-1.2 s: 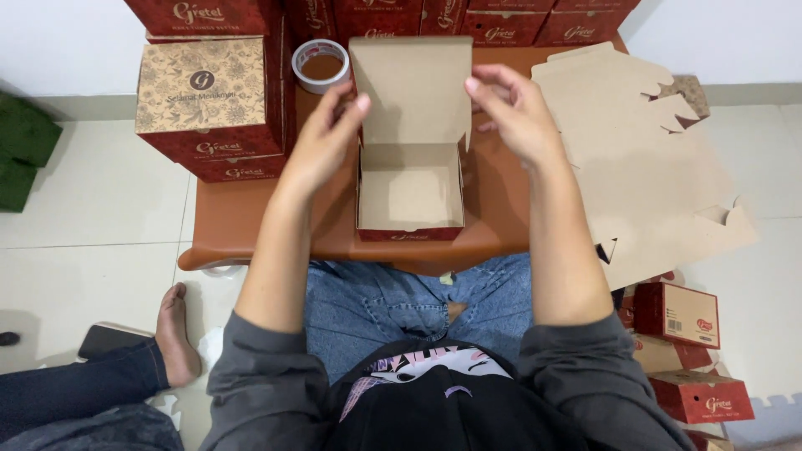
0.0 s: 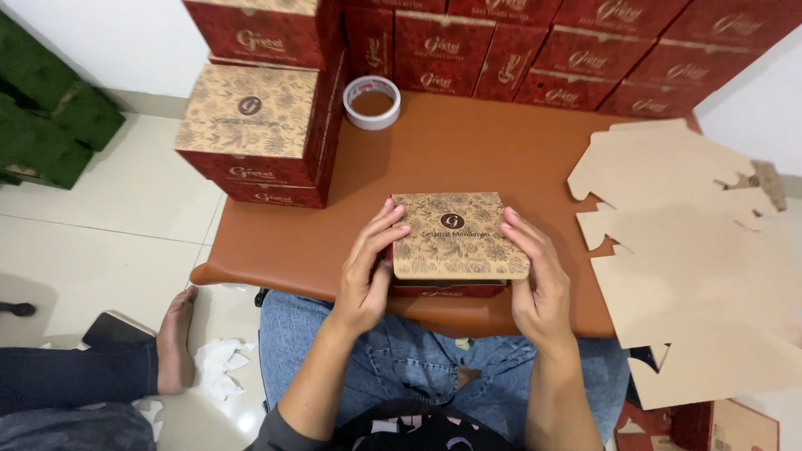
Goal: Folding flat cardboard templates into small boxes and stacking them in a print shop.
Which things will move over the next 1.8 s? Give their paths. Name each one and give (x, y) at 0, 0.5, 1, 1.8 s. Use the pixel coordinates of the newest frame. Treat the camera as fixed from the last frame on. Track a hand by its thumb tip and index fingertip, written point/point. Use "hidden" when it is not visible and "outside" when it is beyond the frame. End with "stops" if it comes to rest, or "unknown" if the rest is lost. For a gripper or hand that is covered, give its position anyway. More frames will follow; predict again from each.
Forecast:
left hand: (388, 253)/(411, 226) (399, 260)/(411, 225) (401, 253)/(384, 191) (394, 234)/(404, 179)
right hand: (512, 257)/(500, 227) (498, 272)/(499, 226) (502, 276)/(501, 232) (512, 273)/(509, 241)

